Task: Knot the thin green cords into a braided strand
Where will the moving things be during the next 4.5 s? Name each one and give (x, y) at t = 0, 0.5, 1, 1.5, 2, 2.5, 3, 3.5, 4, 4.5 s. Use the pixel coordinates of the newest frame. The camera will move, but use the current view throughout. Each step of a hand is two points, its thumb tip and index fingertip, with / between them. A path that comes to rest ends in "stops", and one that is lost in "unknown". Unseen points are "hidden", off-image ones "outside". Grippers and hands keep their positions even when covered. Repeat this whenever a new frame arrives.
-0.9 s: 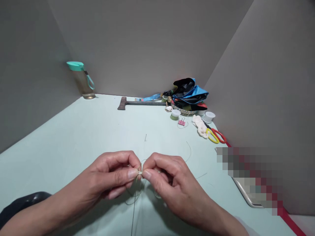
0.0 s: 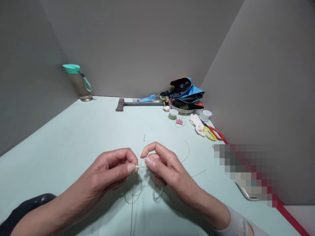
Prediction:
bundle of thin green cords: (139, 168) (137, 172) (138, 174) (140, 177) (136, 169) (137, 165) (137, 162) (138, 164) (138, 164) (140, 169)
left hand: (140, 163)/(132, 175) (142, 165)/(130, 178) (142, 165)/(130, 179) (142, 171)/(131, 181) (139, 164)/(130, 170) (139, 164)/(128, 170) (142, 163)/(130, 169) (142, 161)/(131, 171) (144, 160)/(134, 171) (148, 167)/(135, 178)
right hand: (139, 159)/(142, 163) (131, 168)/(138, 170) (134, 167)/(136, 171) (156, 142)/(162, 151) (171, 132)/(172, 133) outside/(115, 211) (143, 204)/(125, 209) (128, 201)/(135, 210) (129, 193)/(127, 208) (135, 206)/(139, 225)

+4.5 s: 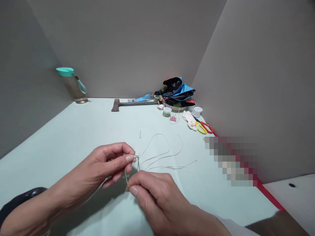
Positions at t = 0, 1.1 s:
bundle of thin green cords: (137, 159) (136, 166)
left hand: (143, 156)/(133, 167) (140, 162)/(135, 175)
right hand: (134, 189)/(138, 203) (141, 159)/(138, 173)

